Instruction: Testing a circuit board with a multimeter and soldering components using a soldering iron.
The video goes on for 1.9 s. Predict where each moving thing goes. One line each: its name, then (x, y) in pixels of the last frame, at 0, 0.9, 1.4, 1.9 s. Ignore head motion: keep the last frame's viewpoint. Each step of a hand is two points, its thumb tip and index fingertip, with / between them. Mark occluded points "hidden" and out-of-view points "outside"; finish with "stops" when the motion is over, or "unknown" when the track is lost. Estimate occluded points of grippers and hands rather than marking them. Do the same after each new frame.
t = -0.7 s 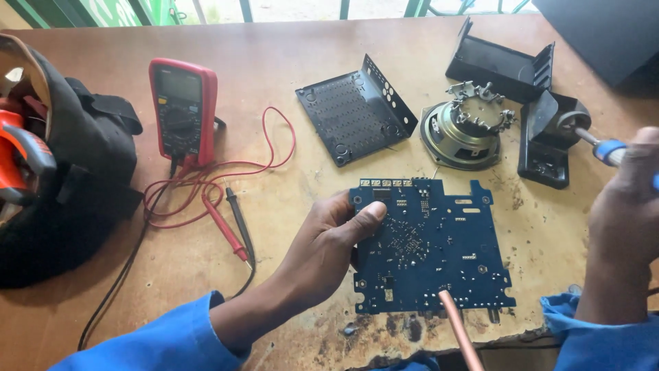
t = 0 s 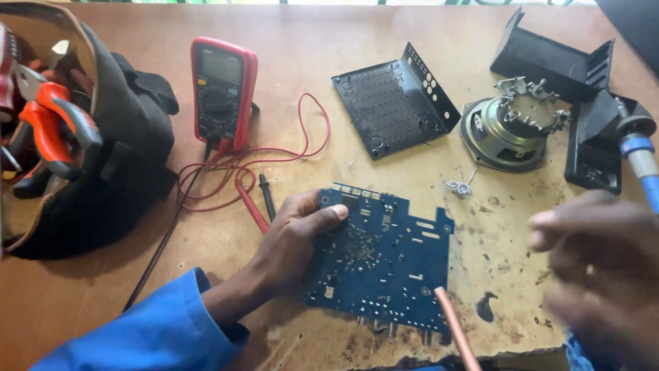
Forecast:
blue circuit board: (381, 258) (292, 138) (283, 132) (296, 134)
thin copper-colored tube: (456, 329) (399, 113) stops
left hand: (347, 208)/(339, 225) (231, 121)/(243, 133) (224, 116)/(235, 129) (233, 128)/(245, 120)
right hand: (543, 284)/(542, 228) (404, 125)/(412, 111) (354, 189)/(367, 142) (352, 186)/(356, 122)

